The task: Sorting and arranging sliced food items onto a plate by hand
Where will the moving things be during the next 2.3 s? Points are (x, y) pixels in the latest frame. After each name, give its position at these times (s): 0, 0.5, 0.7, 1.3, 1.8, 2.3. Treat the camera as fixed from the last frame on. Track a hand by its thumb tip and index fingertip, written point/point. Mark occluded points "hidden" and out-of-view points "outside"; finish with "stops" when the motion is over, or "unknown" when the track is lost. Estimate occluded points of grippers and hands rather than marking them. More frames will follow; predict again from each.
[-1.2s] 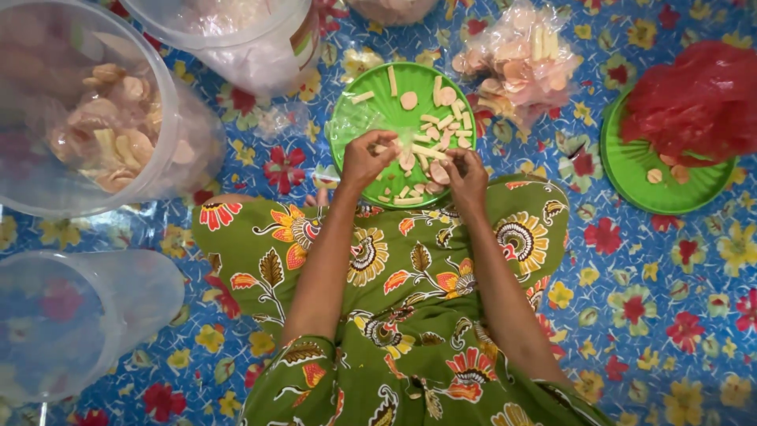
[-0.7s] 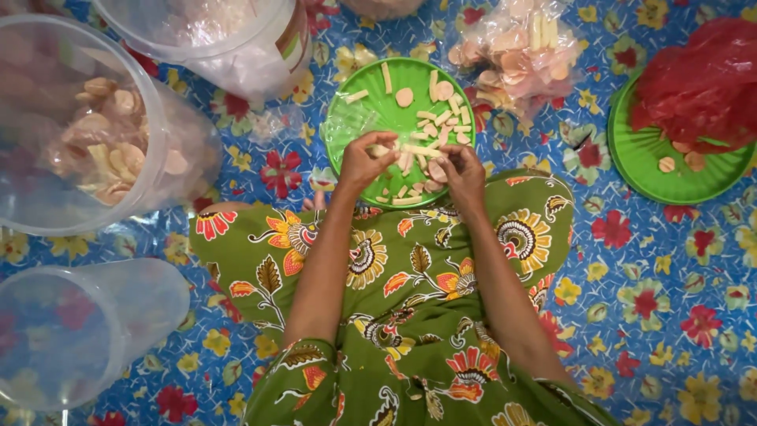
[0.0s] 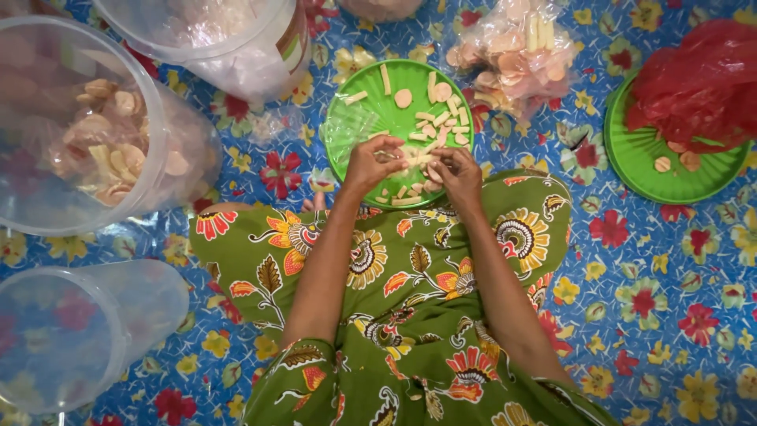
small clear plastic bag of snack sticks: (406, 161) (405, 165) (407, 166) (399, 172) (399, 178) (399, 179)
left hand: (405, 167)/(401, 140) (404, 159)/(396, 134) (410, 166)/(400, 134) (406, 156)/(402, 143) (406, 159)/(405, 151) (408, 159)/(406, 154)
right hand: (428, 164)/(432, 152) (425, 169)/(430, 155) (421, 171)/(427, 156) (423, 167)/(436, 146) (413, 171)/(426, 146) (412, 170)/(418, 158)

